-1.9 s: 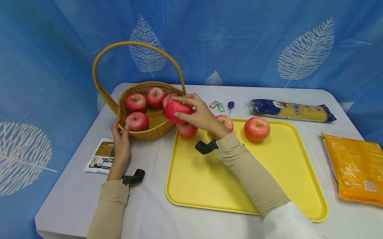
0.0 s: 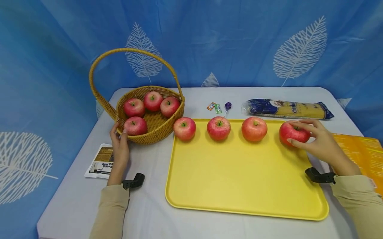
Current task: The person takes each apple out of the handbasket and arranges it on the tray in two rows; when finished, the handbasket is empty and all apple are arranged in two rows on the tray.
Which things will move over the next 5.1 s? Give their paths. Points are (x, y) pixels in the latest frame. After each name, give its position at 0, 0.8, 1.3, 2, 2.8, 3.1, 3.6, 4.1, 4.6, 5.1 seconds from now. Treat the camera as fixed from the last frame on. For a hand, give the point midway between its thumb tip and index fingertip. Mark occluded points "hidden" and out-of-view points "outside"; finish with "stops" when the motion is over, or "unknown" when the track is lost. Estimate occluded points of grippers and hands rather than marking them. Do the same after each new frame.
right hand: (292, 132) (294, 133) (299, 131) (258, 125) (176, 131) (155, 126) (137, 119) (133, 121) stops

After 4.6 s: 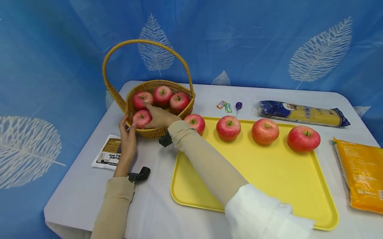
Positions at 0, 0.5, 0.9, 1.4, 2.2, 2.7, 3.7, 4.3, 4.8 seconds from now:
pink-red apple: (142, 119) (145, 120) (145, 119) (145, 120) (146, 118) (149, 117) (174, 141) (192, 162) (189, 170)
right hand: (142, 114) (143, 114) (141, 118) (140, 120) (141, 119) (144, 116) (172, 144) (191, 168) (188, 176)

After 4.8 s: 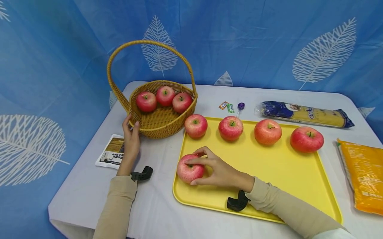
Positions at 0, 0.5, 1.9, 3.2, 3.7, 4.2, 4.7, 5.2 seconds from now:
right hand: (190, 175) (191, 170) (207, 141) (171, 94) (169, 92) (174, 98) (175, 100) (170, 100)

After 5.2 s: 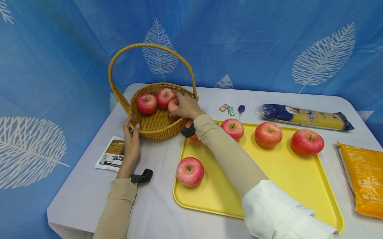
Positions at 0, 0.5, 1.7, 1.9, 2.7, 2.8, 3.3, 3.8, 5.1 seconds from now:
pink-red apple: (176, 108) (176, 107) (174, 107) (175, 109) (194, 133) (199, 138) (228, 157) (236, 174) (235, 174)
right hand: (171, 102) (169, 101) (166, 104) (167, 107) (187, 137) (192, 143) (219, 165) (228, 180) (231, 178)

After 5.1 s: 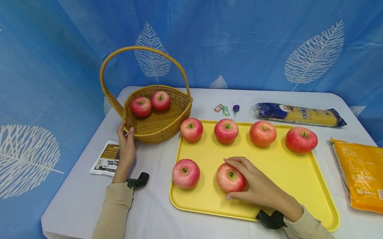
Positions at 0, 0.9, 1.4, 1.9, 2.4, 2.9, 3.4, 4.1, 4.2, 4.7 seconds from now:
right hand: (228, 180) (245, 159) (232, 126) (198, 98) (173, 92) (161, 92) (154, 91) (154, 90) (156, 91) (160, 98)

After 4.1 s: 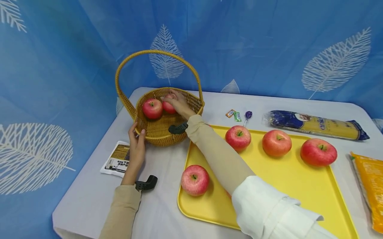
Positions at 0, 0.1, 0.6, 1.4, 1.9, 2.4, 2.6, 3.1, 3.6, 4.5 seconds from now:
pink-red apple: (171, 104) (170, 104) (171, 104) (170, 106) (169, 108) (169, 109) (169, 110) (168, 114) (167, 114) (198, 124)
right hand: (167, 92) (168, 93) (172, 100) (169, 100) (165, 103) (165, 104) (164, 104) (162, 105) (162, 104) (192, 120)

